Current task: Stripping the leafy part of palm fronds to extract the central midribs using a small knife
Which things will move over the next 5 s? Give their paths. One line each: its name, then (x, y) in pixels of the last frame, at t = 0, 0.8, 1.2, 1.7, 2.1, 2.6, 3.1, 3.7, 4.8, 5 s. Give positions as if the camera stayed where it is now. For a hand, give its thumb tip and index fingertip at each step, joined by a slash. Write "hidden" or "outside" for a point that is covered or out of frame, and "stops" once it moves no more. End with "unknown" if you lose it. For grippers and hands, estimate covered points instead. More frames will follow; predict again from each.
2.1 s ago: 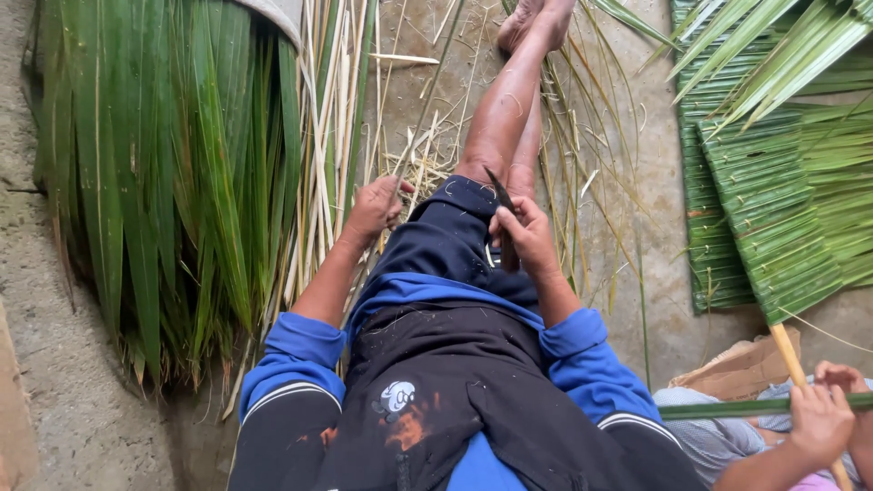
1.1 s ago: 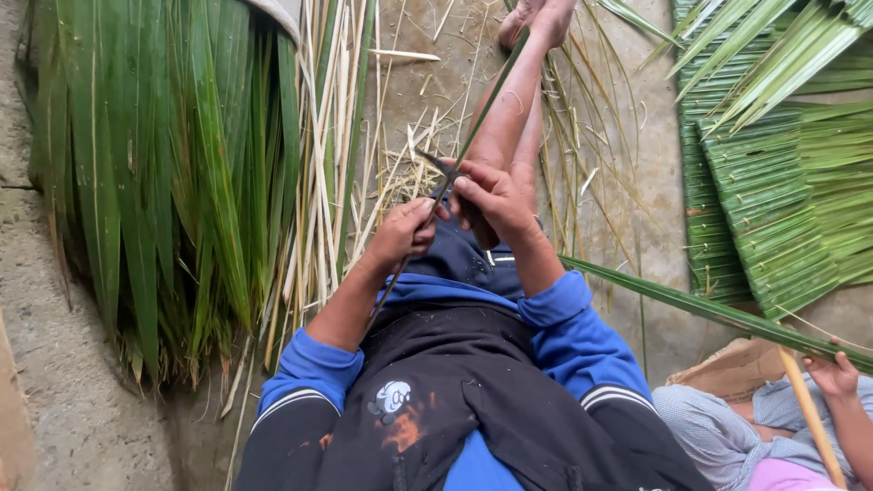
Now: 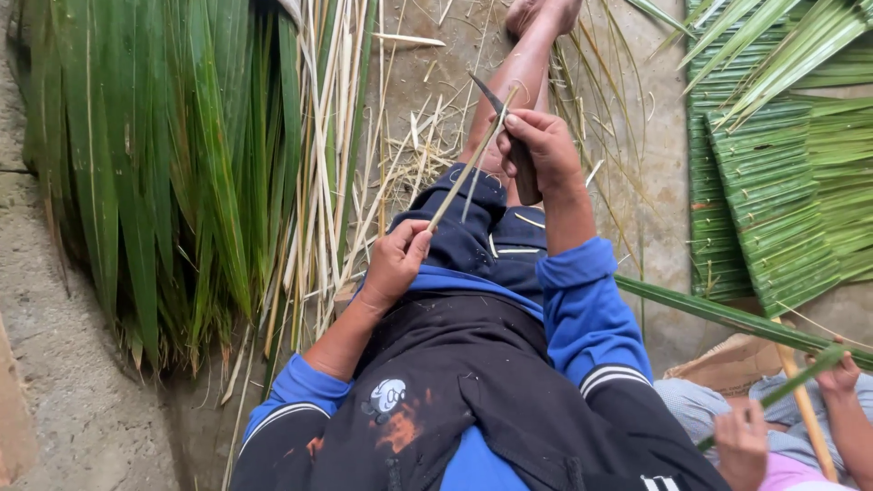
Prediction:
small knife with dark handle: (509, 134) (474, 193) (472, 197) (474, 176) (465, 171) (502, 170) (507, 142) (563, 83) (530, 119) (528, 124)
long thin green palm rib strip: (457, 184) (454, 175) (452, 175) (447, 170) (440, 162) (442, 177) (448, 177) (460, 163) (453, 199) (460, 203)
left hand: (428, 234)/(435, 230) (439, 185)/(457, 197) (441, 194)/(451, 206) (438, 196)/(446, 207) (427, 194)/(436, 207) (430, 201)/(439, 210) (430, 214)/(438, 229) (428, 208)/(444, 192) (485, 149)/(489, 138) (486, 162)/(489, 150)
right hand: (509, 119)/(504, 118) (466, 180)/(451, 159) (464, 179)/(458, 184) (460, 162)/(465, 160) (453, 156)/(442, 125) (492, 149)/(478, 125) (490, 108)/(484, 108) (558, 45)/(548, 40) (519, 118)/(511, 135) (493, 138)/(509, 140)

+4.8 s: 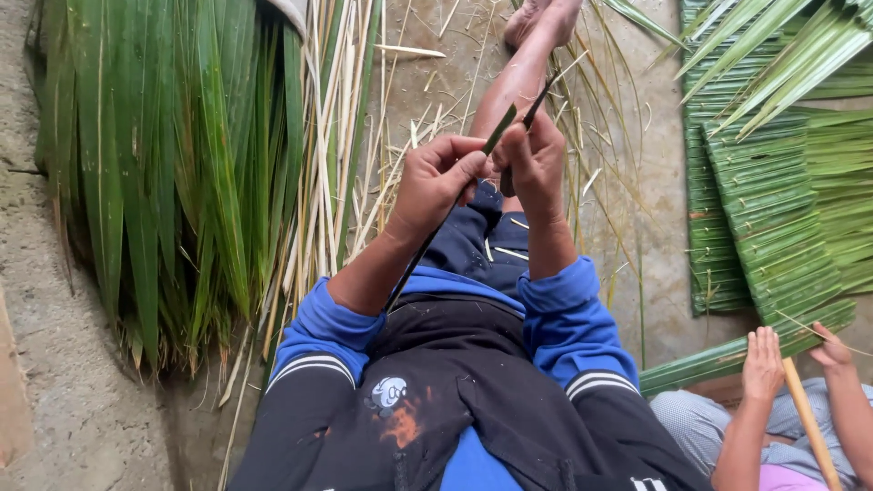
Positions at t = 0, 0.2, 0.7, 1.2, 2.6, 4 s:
long thin green palm rib strip: (450, 205) (457, 208) (463, 216) (463, 218) (482, 204) (496, 187)
left hand: (481, 155)/(485, 144) (482, 167)/(485, 155) (486, 178)/(491, 163) (487, 180)/(493, 165) (492, 186)/(497, 177) (495, 188)/(507, 192)
right hand: (514, 124)/(507, 141) (489, 144)/(505, 146) (502, 142)/(500, 153) (502, 136)/(502, 154) (488, 176)/(503, 166) (495, 172)/(503, 164)

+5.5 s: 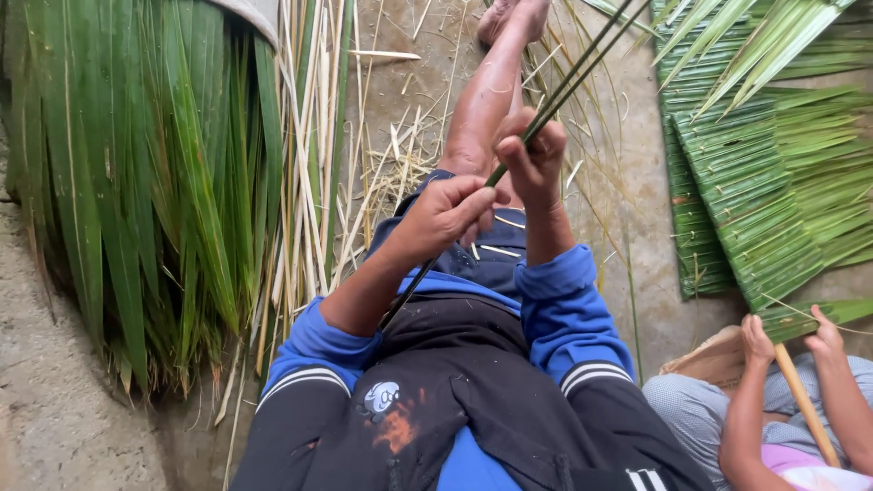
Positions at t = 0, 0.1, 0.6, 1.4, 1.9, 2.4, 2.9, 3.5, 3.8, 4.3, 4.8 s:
long thin green palm rib strip: (505, 166) (514, 165) (510, 167) (520, 167) (515, 159) (521, 168) (525, 172) (529, 159) (533, 155) (552, 153) (541, 142)
left hand: (490, 187)/(501, 204) (476, 203)/(492, 221) (486, 204)/(497, 221) (478, 210)/(492, 227) (492, 189)/(490, 220) (485, 205)/(495, 233) (479, 213)/(487, 239) (495, 192)/(498, 225) (479, 207)/(486, 235) (492, 208)/(497, 237) (472, 212)/(481, 244)
right hand: (504, 141)/(502, 151) (542, 118)/(528, 133) (520, 128)/(537, 103) (536, 119)/(527, 137) (489, 161)/(495, 164) (522, 133)/(526, 139) (528, 139)/(524, 152) (499, 164)/(498, 184) (523, 139)/(515, 158) (535, 148)/(530, 161) (527, 136)/(517, 164)

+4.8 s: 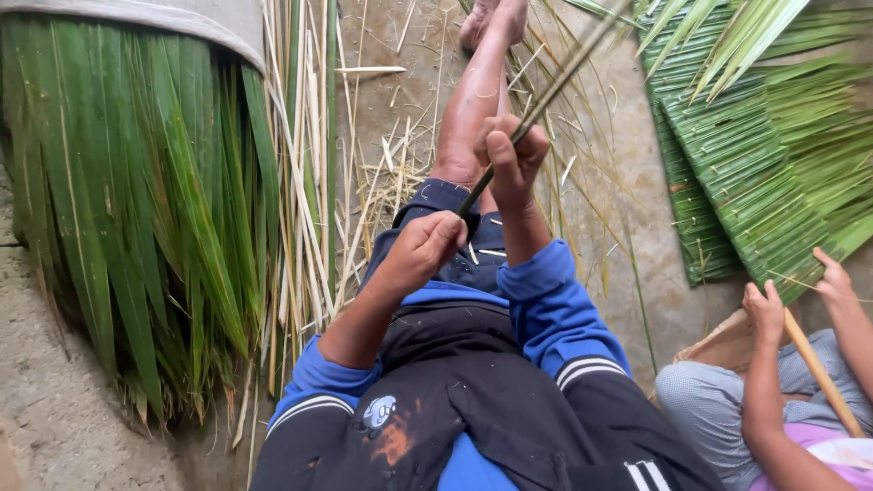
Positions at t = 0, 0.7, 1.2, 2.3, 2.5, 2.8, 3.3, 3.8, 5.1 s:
long thin green palm rib strip: (511, 140) (488, 156) (522, 151) (504, 155) (489, 162) (514, 168) (497, 166) (504, 161) (494, 159)
left hand: (452, 215)/(465, 246) (454, 194)/(463, 224) (470, 214)/(478, 242) (464, 205)/(472, 238) (464, 196)/(472, 232) (467, 224)/(478, 248) (466, 206)/(475, 237) (470, 205)/(474, 248) (474, 199)/(477, 223)
right hand: (495, 136)/(491, 164) (458, 162)/(463, 185) (509, 141)/(512, 159) (468, 169)/(481, 184) (466, 172)/(467, 196) (548, 128)/(522, 160) (462, 181)/(478, 191) (483, 171)/(487, 183) (486, 154)/(481, 174)

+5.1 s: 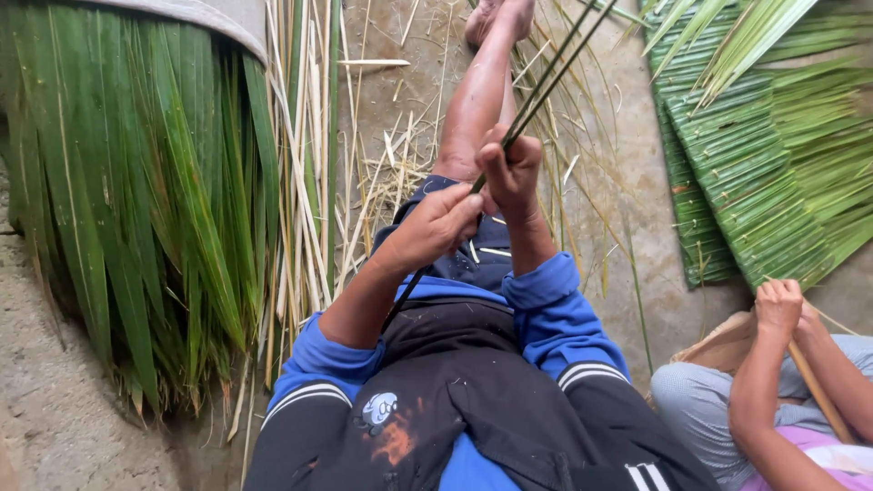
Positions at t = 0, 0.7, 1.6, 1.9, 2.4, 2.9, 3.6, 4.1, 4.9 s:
long thin green palm rib strip: (498, 153) (479, 163) (500, 158) (490, 155) (497, 156) (499, 146) (497, 134) (462, 139) (472, 134)
left hand: (477, 194)/(479, 218) (456, 198)/(469, 228) (464, 216)/(465, 241) (467, 190)/(482, 214) (447, 244)/(464, 254) (450, 243)/(457, 258) (463, 216)/(476, 222) (434, 192)/(454, 212) (474, 102)/(489, 113)
right hand: (490, 147)/(485, 169) (438, 186)/(463, 176) (500, 119)/(511, 127) (468, 146)/(486, 164) (501, 108)/(511, 136) (496, 103)/(510, 122) (479, 135)/(475, 148) (427, 166)/(445, 181) (477, 145)/(461, 177)

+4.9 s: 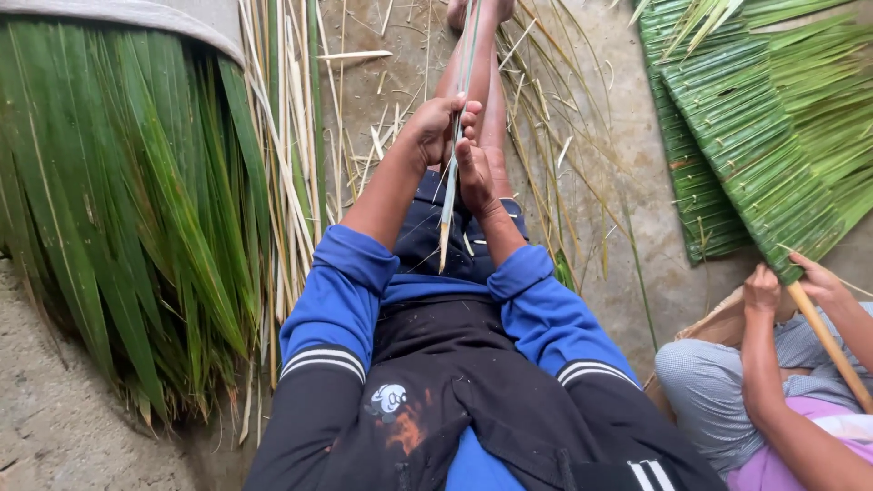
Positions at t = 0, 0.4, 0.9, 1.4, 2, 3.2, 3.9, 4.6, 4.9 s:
small knife with dark handle: hidden hidden (421, 250) hidden hidden (461, 193) (470, 194) (476, 211) (481, 255)
long thin green palm rib strip: (457, 130) (458, 123) (421, 112) (452, 122) (457, 127) (352, 167) (348, 261) hidden hidden
left hand: (458, 96)/(474, 107) (460, 89)/(470, 98) (426, 65)/(437, 74) (455, 77)/(459, 86) (460, 76)/(465, 85) (341, 231)/(339, 229) outside (344, 186)/(339, 192) (350, 178)/(344, 176)
right hand: (463, 141)/(449, 174) (454, 162)/(446, 185) (404, 271)/(427, 266) (467, 140)/(453, 151) (465, 147)/(448, 135) (456, 152)/(448, 190) (462, 154)/(458, 188) (476, 162)/(470, 190) (455, 209)/(466, 231)

